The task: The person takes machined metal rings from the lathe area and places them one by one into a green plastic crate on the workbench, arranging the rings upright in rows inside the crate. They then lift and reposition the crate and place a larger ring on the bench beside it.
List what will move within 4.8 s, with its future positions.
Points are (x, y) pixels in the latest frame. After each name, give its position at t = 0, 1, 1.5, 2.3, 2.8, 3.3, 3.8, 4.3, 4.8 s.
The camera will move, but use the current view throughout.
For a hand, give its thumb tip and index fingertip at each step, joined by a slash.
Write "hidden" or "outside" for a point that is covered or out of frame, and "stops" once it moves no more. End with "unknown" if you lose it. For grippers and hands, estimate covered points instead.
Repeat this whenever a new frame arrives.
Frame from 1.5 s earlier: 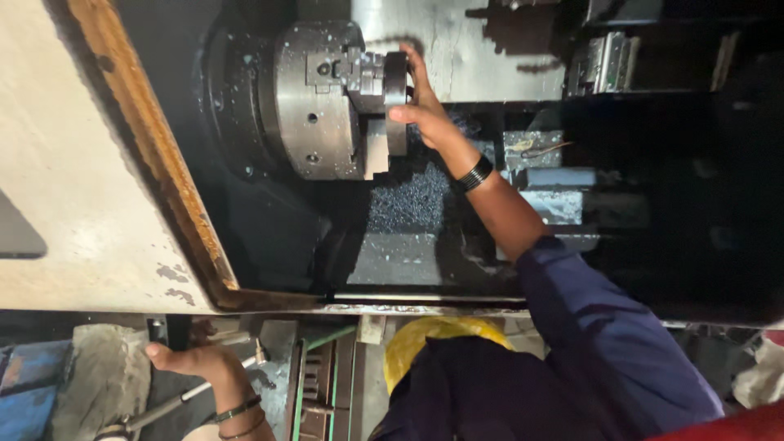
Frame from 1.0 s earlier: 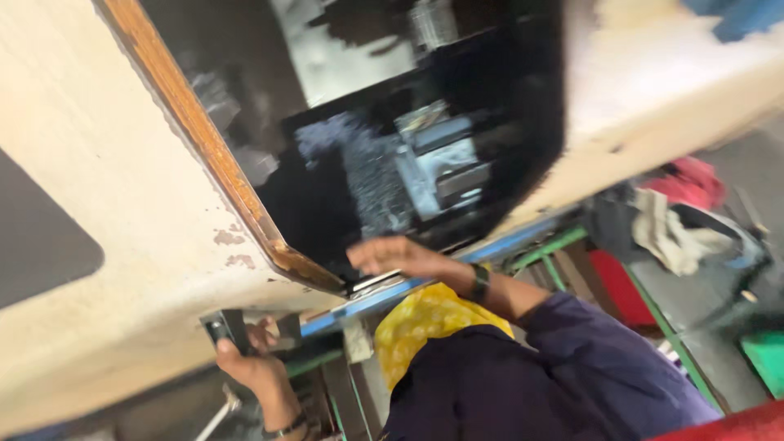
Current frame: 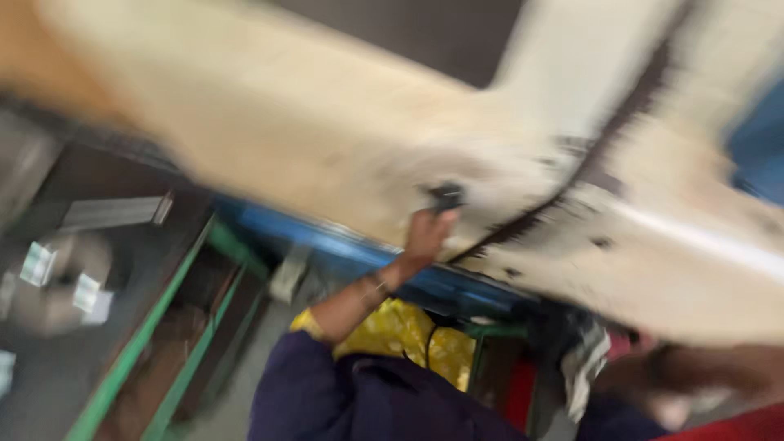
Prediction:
cream sliding lathe door: (368, 129) (179, 158) stops
shiny machined steel ring: (61, 282) (61, 282) (102, 260) (70, 237) outside outside outside hidden hidden
left hand: (448, 214)/(442, 237) (160, 359)/(173, 356) (110, 390)/(118, 378) (106, 352)/(116, 344) (131, 374)/(134, 370) (124, 347)/(135, 341) (197, 348)/(200, 345) outside outside
right hand: (731, 300)/(738, 299) (127, 327)/(65, 281) (121, 308)/(96, 254) (92, 254)/(93, 247) (25, 197)/(6, 175) (33, 207)/outside (193, 255)/(192, 218) outside outside

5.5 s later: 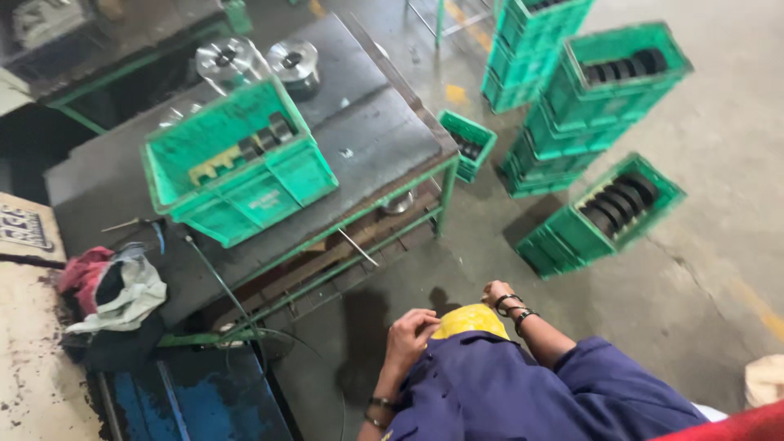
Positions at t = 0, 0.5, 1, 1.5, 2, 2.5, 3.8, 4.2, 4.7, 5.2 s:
green crate with slotted rack: (239, 162) (239, 162) (239, 162) (239, 162) (239, 162) (239, 162) (252, 155) (234, 145) (227, 144) (227, 144)
left hand: (436, 324)/(434, 321) (437, 358)/(427, 355) (412, 390)/(412, 383) (324, 360)/(324, 354) (254, 263)/(254, 268) (188, 223)/(189, 236) (210, 208)/(201, 196) (198, 194)/(169, 186) outside unknown
right hand: (467, 299)/(471, 283) (421, 368)/(413, 351) (401, 397)/(402, 391) (393, 346)/(391, 339) (363, 222)/(365, 220) (298, 151)/(299, 147) (276, 173)/(293, 168) (275, 165)/(280, 161) (277, 180)/(272, 172) (268, 184)/(267, 177)

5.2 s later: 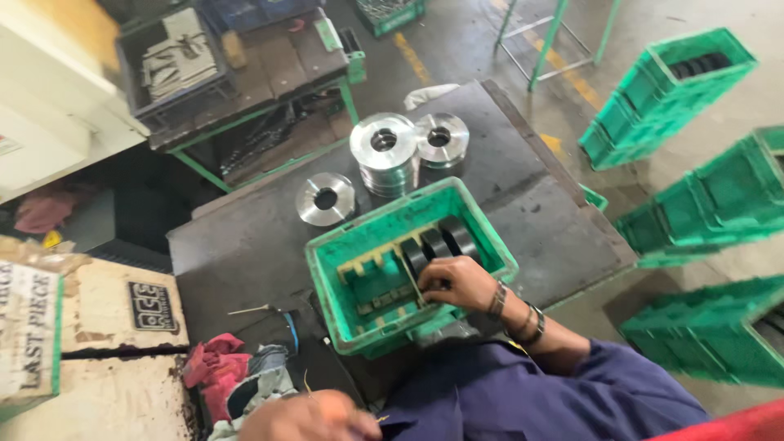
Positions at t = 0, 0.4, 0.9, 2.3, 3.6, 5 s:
black metal ring: (415, 260) (415, 260) (415, 260) (415, 260) (415, 260) (275, 395)
right hand: (426, 297)/(424, 287) (425, 294)/(426, 282) (425, 293)/(427, 282) (423, 292)/(427, 282) (415, 337)/(414, 305) (433, 343)/(415, 325)

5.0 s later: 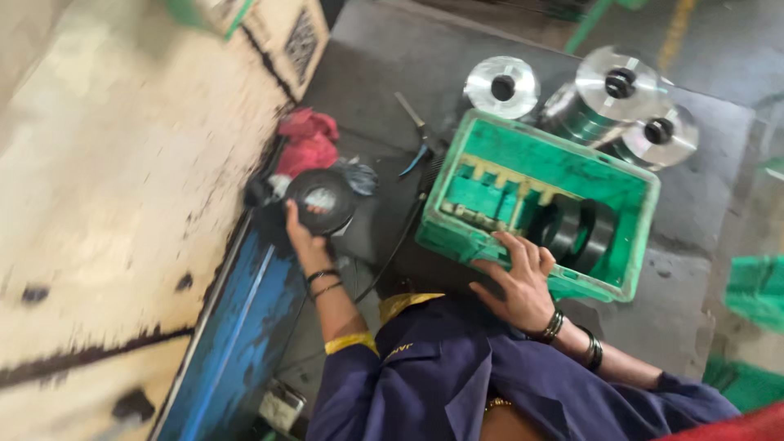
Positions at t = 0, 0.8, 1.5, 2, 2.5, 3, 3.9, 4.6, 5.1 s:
black metal ring: (320, 202) hidden hidden (331, 217) hidden hidden hidden hidden hidden
black metal ring: (560, 229) (526, 233) (479, 150) (292, 182) (308, 203) (309, 204) (322, 200) (322, 200) hidden
black metal ring: (594, 236) (594, 236) (594, 236) (594, 236) (594, 236) (594, 236) (576, 233) (448, 150) (315, 197)
left hand: (280, 190)/(298, 188) (549, 202)/(534, 215) (408, 139)/(431, 139) (273, 185)/(280, 182) (291, 192)/(286, 196) (298, 203)/(275, 220) (609, 201)/(578, 194) (400, 156)/(413, 147) (285, 190)/(296, 181)
right hand: (474, 286)/(475, 261) (461, 291)/(472, 280) (462, 297)/(472, 286) (511, 277)/(520, 264) (503, 264)/(522, 262) (498, 261)/(517, 263) (501, 273)/(517, 271) (537, 281)/(548, 287) (523, 249)/(532, 258)

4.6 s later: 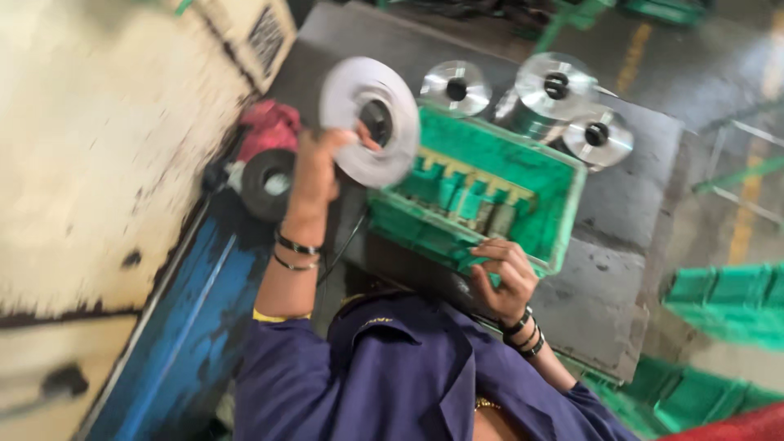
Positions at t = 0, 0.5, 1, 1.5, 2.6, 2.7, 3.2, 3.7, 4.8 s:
black metal ring: (370, 121) (272, 181) (272, 189) stops
green crate with slotted rack: (478, 194) (478, 194) (478, 194) (455, 211) outside outside outside outside outside
left hand: (345, 139)/(358, 133) (245, 178)/(258, 170) (273, 162)/(250, 173) (366, 190)/(371, 161) outside outside outside outside outside
right hand: (472, 262)/(481, 267) (459, 232)/(466, 240) (550, 235)/(583, 231) (506, 268)/(515, 250) outside outside outside outside outside

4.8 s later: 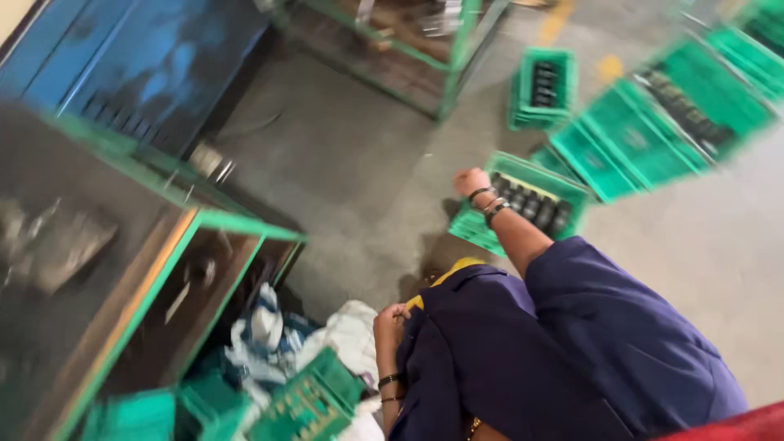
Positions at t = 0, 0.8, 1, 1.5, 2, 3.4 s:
green crate full of black rings: (527, 206) (524, 210) (526, 215) (515, 223) (424, 142) outside
left hand: (407, 306)/(409, 308) (499, 209)/(470, 186) (495, 201)/(486, 196) (474, 197)/(468, 200) (359, 94)/(348, 111) outside
right hand: (446, 175)/(446, 175) (547, 219)/(573, 225) (559, 218)/(560, 215) (546, 222)/(558, 238) (488, 138)/(483, 149) outside

